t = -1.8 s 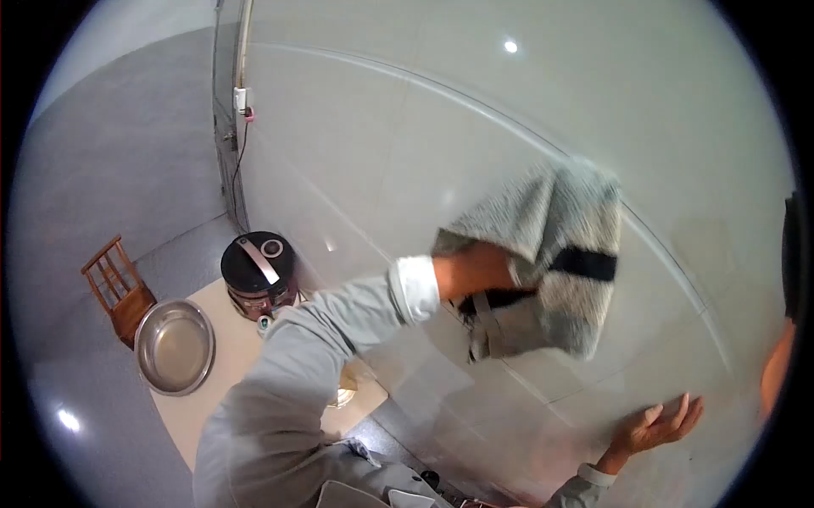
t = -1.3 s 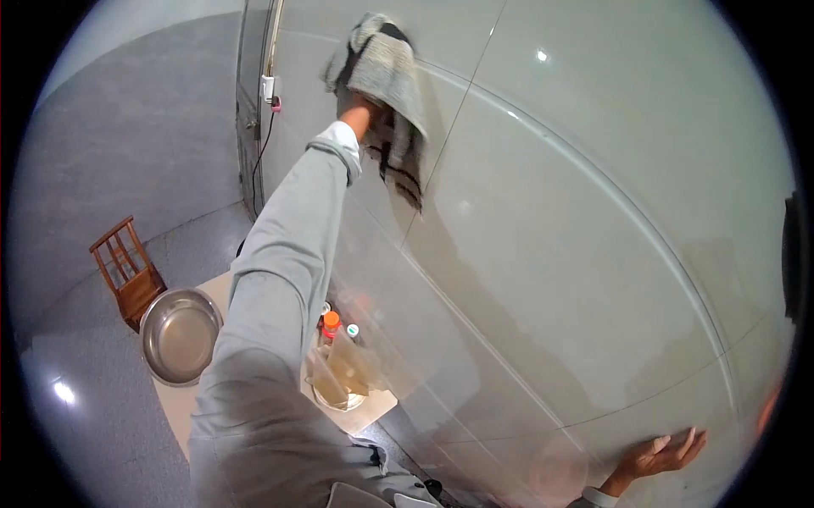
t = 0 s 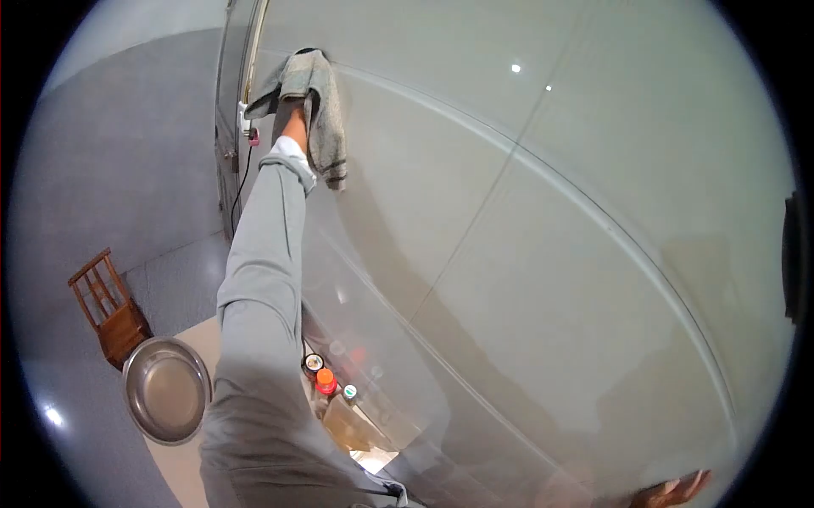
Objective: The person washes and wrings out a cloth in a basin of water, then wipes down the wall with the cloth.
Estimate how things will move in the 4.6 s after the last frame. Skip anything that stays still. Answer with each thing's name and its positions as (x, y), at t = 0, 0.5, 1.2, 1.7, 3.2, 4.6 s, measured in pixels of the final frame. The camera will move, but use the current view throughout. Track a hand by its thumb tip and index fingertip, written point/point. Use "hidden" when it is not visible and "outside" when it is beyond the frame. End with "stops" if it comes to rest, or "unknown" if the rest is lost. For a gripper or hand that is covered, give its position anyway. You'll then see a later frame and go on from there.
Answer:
gray and beige towel with black stripe: (309, 102) (444, 243) (380, 182) (305, 196) hidden hidden
left hand: (326, 106)/(309, 86) (442, 269)/(443, 231) (391, 181)/(385, 163) (326, 204)/(313, 189) unknown

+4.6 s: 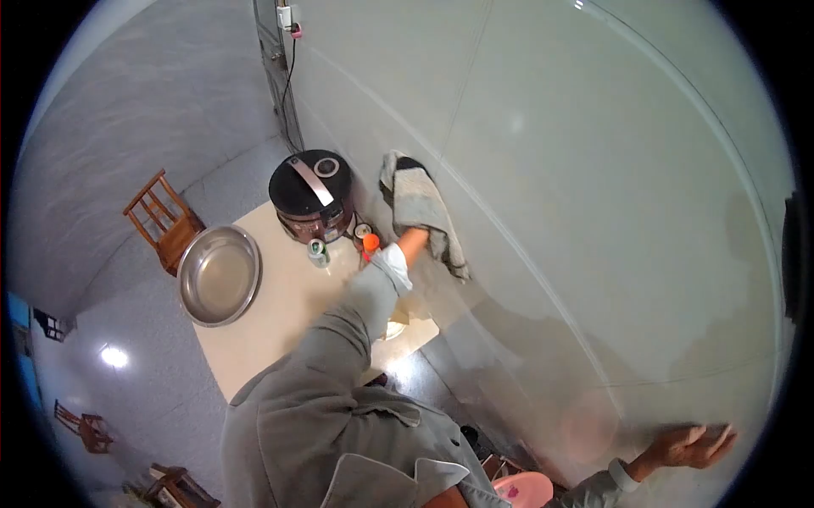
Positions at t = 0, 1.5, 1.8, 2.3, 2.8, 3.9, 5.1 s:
gray and beige towel with black stripe: hidden hidden hidden hidden hidden (520, 363) (482, 356)

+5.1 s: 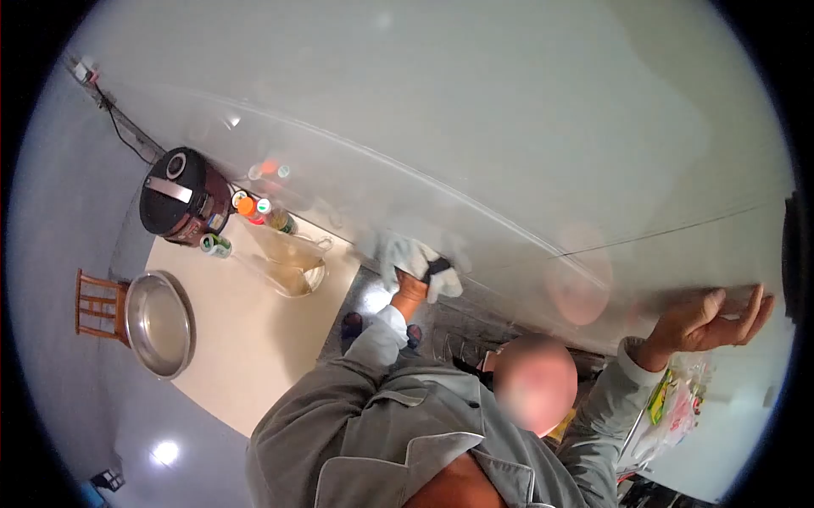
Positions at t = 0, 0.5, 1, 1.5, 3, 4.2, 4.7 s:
gray and beige towel with black stripe: (415, 259) (425, 268) (458, 301) (465, 310) hidden hidden hidden
left hand: (440, 269)/(436, 250) (453, 272)/(449, 252) (478, 311)/(487, 291) (472, 350)/(496, 332) (474, 384)/(486, 378) (462, 348)/(473, 339) (429, 323)/(442, 312)
right hand: (726, 288)/(760, 285) (725, 287)/(757, 281) (706, 308)/(740, 294) (539, 339)/(513, 311) unknown

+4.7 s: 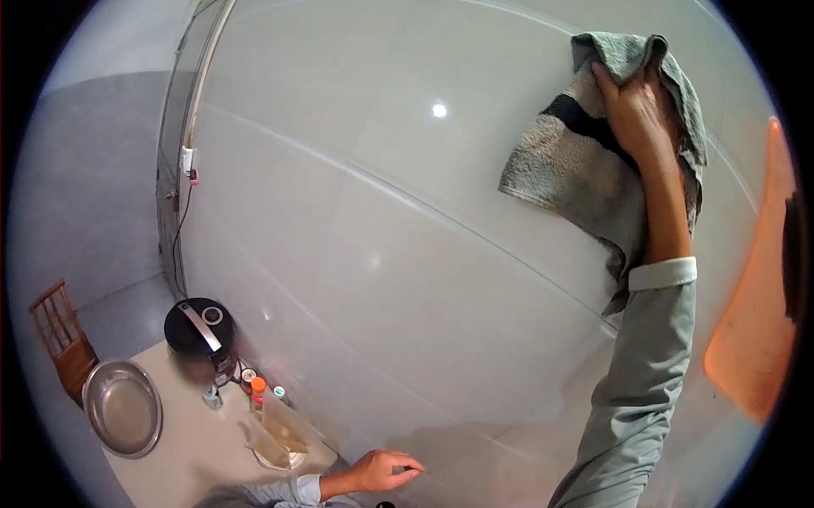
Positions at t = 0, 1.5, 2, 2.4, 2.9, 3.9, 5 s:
gray and beige towel with black stripe: (602, 142) (697, 166) (597, 54) (457, 25) (351, 81) (522, 182) (636, 255)
left hand: (414, 474)/(422, 470) (417, 502)/(422, 495) (366, 472)/(369, 465) (327, 450)/(330, 443) (310, 441)/(313, 434) (375, 481)/(381, 476) (404, 504)/(410, 500)
right hand: (609, 81)/(613, 52) (707, 91)/(733, 96) outside outside (302, 64)/(322, 32) (499, 115)/(513, 68) (667, 181)/(702, 173)

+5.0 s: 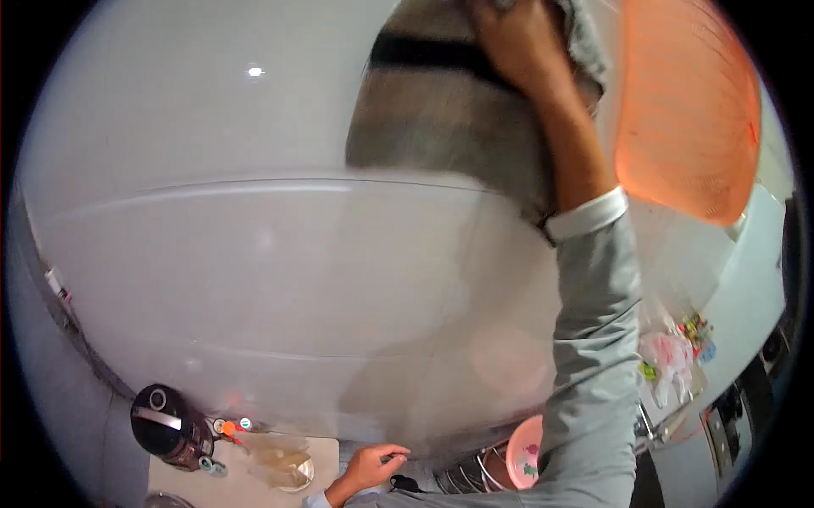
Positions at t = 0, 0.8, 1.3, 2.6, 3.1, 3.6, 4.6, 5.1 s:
gray and beige towel with black stripe: (468, 99) (307, 93) (416, 285) (614, 284) (563, 280) (611, 263) (600, 326) (425, 358)
left hand: (404, 459)/(407, 451) (387, 463)/(390, 455) (406, 467)/(410, 460) (433, 457)/(436, 453) (448, 447)/(451, 443) (448, 452)/(450, 446) (440, 464)/(443, 459) (435, 468)/(438, 463)
right hand: (468, 1)/outside (275, 32)/outside (395, 287)/(395, 243) (593, 266)/(609, 253) (548, 264)/(576, 232) (601, 272)/(624, 261) (591, 328)/(609, 329) (388, 360)/(413, 337)

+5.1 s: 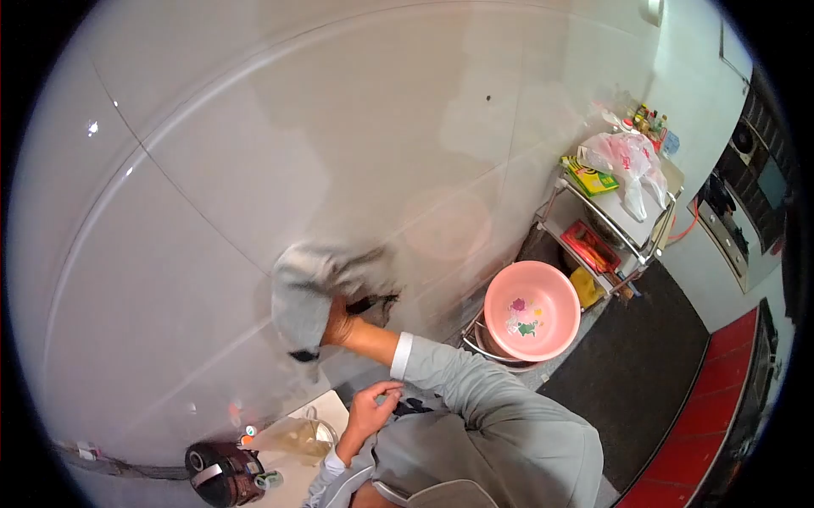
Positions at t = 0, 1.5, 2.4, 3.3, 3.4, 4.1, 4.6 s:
gray and beige towel with black stripe: (320, 290) (490, 238) (423, 301) (334, 383) (335, 381) (338, 443) (350, 464)
left hand: (397, 395)/(399, 387) (399, 396)/(402, 389) (386, 409)/(388, 401) (337, 410)/(322, 397) (324, 404)/(325, 390) (334, 439)/(342, 422) (362, 462)/(363, 444)
right hand: (291, 311)/(291, 279) (480, 235)/(491, 227) (415, 300)/(403, 303) (351, 352)/(330, 358) (350, 349)/(322, 353) (327, 421)/(305, 419) (347, 427)/(344, 431)

